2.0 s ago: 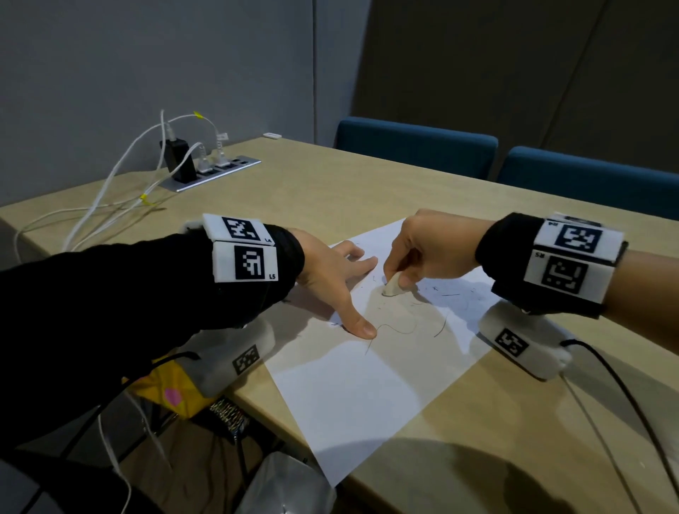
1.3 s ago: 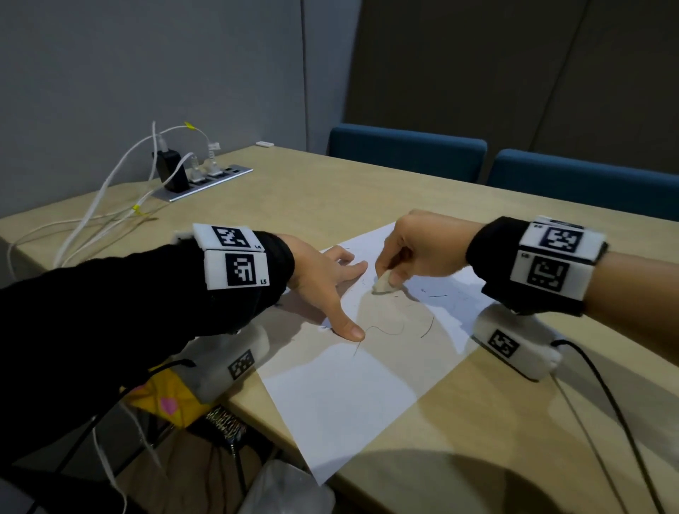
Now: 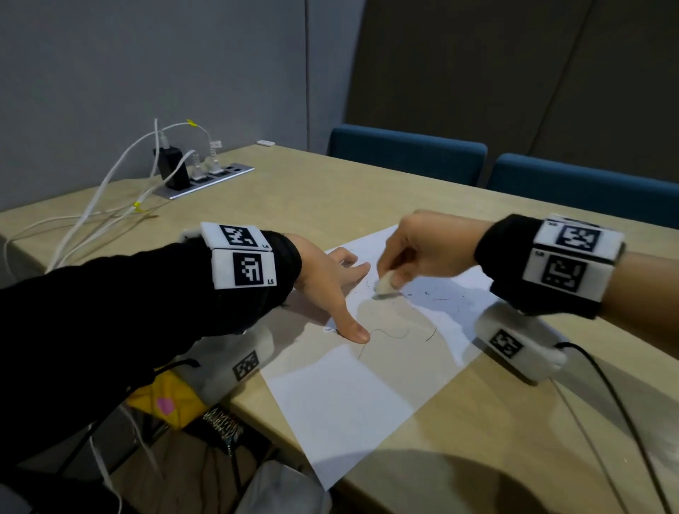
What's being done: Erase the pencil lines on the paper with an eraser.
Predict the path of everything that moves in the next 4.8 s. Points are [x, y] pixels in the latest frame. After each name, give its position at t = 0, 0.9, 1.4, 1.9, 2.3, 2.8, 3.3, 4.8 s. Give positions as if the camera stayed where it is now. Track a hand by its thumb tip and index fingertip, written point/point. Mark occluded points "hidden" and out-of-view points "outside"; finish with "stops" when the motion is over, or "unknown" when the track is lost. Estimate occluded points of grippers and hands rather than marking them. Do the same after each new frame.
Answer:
small white eraser: [385, 285] [399, 312] [399, 310] [377, 298] [380, 309] [374, 311] [374, 335] [374, 333]
white paper sheet with pencil lines: [375, 327] [377, 332] [379, 327] [379, 311] stops
left hand: [370, 335]/[368, 258] [371, 340]/[370, 261] [371, 337]/[367, 261] [361, 344]/[363, 265] [364, 358]/[361, 263] [366, 357]/[359, 265] [363, 362]/[362, 271] [362, 361]/[363, 270]
right hand: [383, 284]/[378, 285] [401, 305]/[389, 310] [402, 306]/[390, 307] [380, 295]/[374, 293] [380, 303]/[378, 306] [376, 304]/[368, 309] [376, 326]/[376, 342] [378, 321]/[369, 332]

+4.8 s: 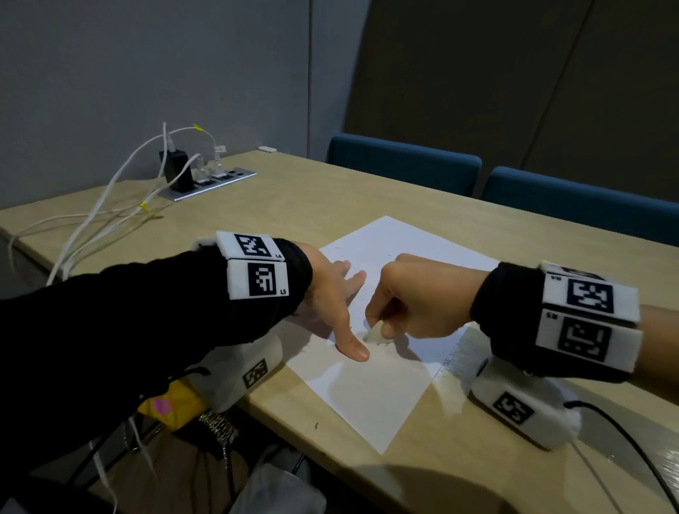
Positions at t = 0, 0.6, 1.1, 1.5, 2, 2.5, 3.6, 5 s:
small white eraser: [376, 334] [371, 308] [368, 320] [381, 277] [370, 319] [373, 340] [380, 289] [362, 304]
left hand: [364, 360]/[364, 274] [365, 360]/[361, 282] [354, 349]/[362, 278] [365, 357]/[365, 269] [364, 361]/[354, 275] [361, 358]/[351, 282] [332, 351]/[362, 269] [349, 351]/[366, 276]
right hand: [379, 322]/[370, 333] [372, 295]/[364, 305] [371, 307]/[361, 315] [384, 276]/[380, 279] [369, 318]/[367, 320] [376, 330]/[361, 337] [381, 287]/[374, 288] [364, 295]/[350, 302]

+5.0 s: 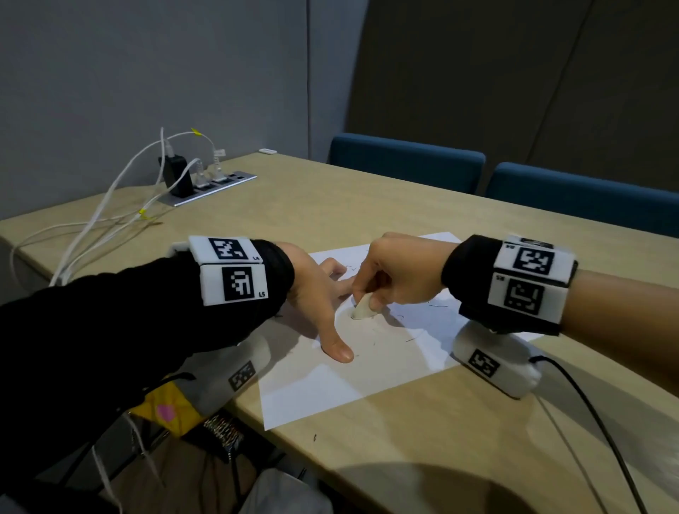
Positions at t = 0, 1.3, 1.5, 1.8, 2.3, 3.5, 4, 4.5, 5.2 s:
small white eraser: [363, 308] [374, 322] [371, 314] [380, 327] [373, 315] [393, 304] [394, 296] [403, 288] [356, 306]
left hand: [350, 358]/[368, 279] [353, 358]/[354, 277] [351, 358]/[357, 274] [350, 362]/[354, 274] [350, 363]/[358, 277] [348, 359]/[373, 283] [373, 361]/[379, 279] [367, 355]/[373, 281] [355, 308]/[344, 309]
right hand: [365, 299]/[351, 306] [379, 317]/[360, 322] [372, 308]/[358, 314] [380, 317]/[363, 323] [372, 313]/[362, 320] [396, 304]/[388, 300] [396, 294]/[389, 297] [403, 287]/[397, 285] [435, 324]/[377, 304]

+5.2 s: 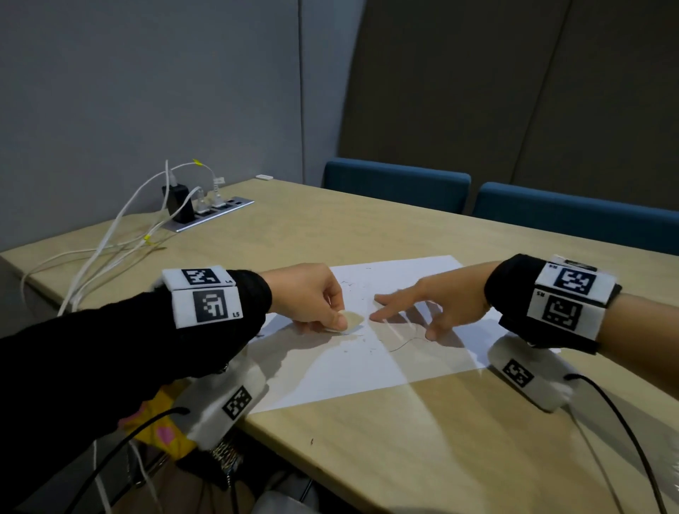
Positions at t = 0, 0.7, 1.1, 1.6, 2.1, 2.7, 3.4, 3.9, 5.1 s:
small white eraser: [349, 321] [328, 314] [321, 323] [323, 330] [321, 317] [324, 322] [312, 307] [325, 320] [318, 310]
white paper sheet with pencil lines: [380, 327] [408, 354] [410, 355] [411, 357] [408, 362] [397, 355] stops
left hand: [348, 322]/[337, 324] [327, 313]/[328, 308] [326, 319]/[325, 316] [325, 323]/[323, 322] [322, 310]/[326, 312] [325, 318]/[327, 317] [314, 304]/[317, 307] [324, 311]/[327, 314] [326, 302]/[328, 305]
right hand: [423, 336]/[369, 319] [375, 367]/[356, 312] [376, 370]/[335, 299] [373, 372]/[328, 302] [368, 371]/[335, 298] [356, 359]/[328, 291] stops

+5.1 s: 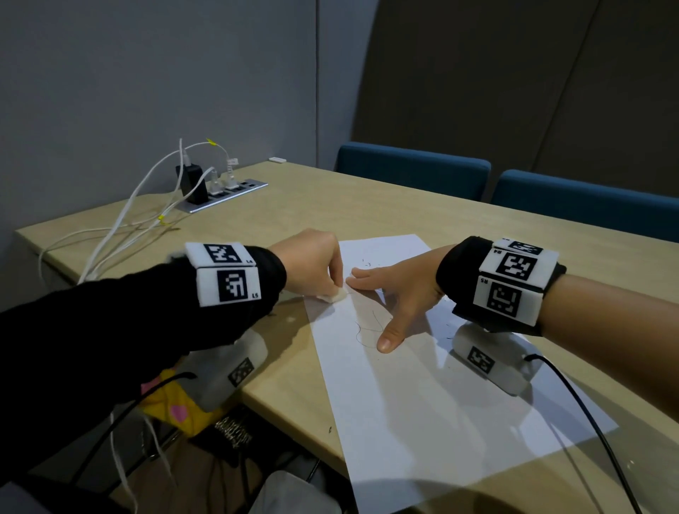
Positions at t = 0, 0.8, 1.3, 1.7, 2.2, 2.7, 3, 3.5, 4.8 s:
small white eraser: [335, 296] [347, 304] [360, 318] [359, 320] [334, 282] [321, 270] [342, 295] [346, 293] [351, 300]
left hand: [344, 288]/[345, 291] [360, 297]/[358, 297] [368, 311]/[366, 308] [367, 311]/[366, 310] [344, 276]/[341, 278] [331, 267]/[324, 265] [345, 291]/[349, 290] [350, 284]/[346, 284] [358, 292]/[354, 295]
right hand: [376, 344]/[349, 274] [367, 351]/[338, 278] [373, 346]/[340, 289] [373, 348]/[338, 290] [373, 341]/[349, 273] [384, 339]/[352, 265] [383, 338]/[352, 266] [382, 339]/[351, 265] [382, 340]/[347, 269]

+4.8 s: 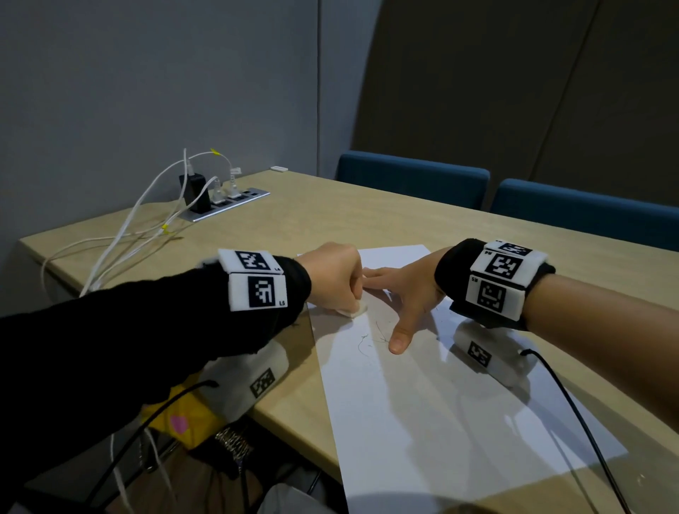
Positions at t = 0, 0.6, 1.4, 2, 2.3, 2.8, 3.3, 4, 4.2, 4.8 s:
small white eraser: [355, 309] [356, 314] [379, 331] [367, 306] [367, 308] [367, 315] [370, 328] [373, 330] [361, 298] [348, 317]
left hand: [362, 301]/[358, 305] [362, 307]/[359, 306] [380, 323]/[381, 322] [374, 294]/[372, 296] [373, 301]/[368, 301] [374, 310]/[371, 307] [376, 319]/[373, 315] [376, 322]/[371, 320] [368, 293]/[362, 295] [356, 314]/[351, 310]
right hand: [386, 350]/[350, 278] [412, 367]/[372, 286] [409, 369]/[364, 291] [409, 364]/[372, 283] [408, 365]/[372, 285] [409, 363]/[376, 283] [410, 370]/[372, 286] [405, 366]/[373, 284] [407, 360]/[378, 279] [396, 370]/[368, 290]

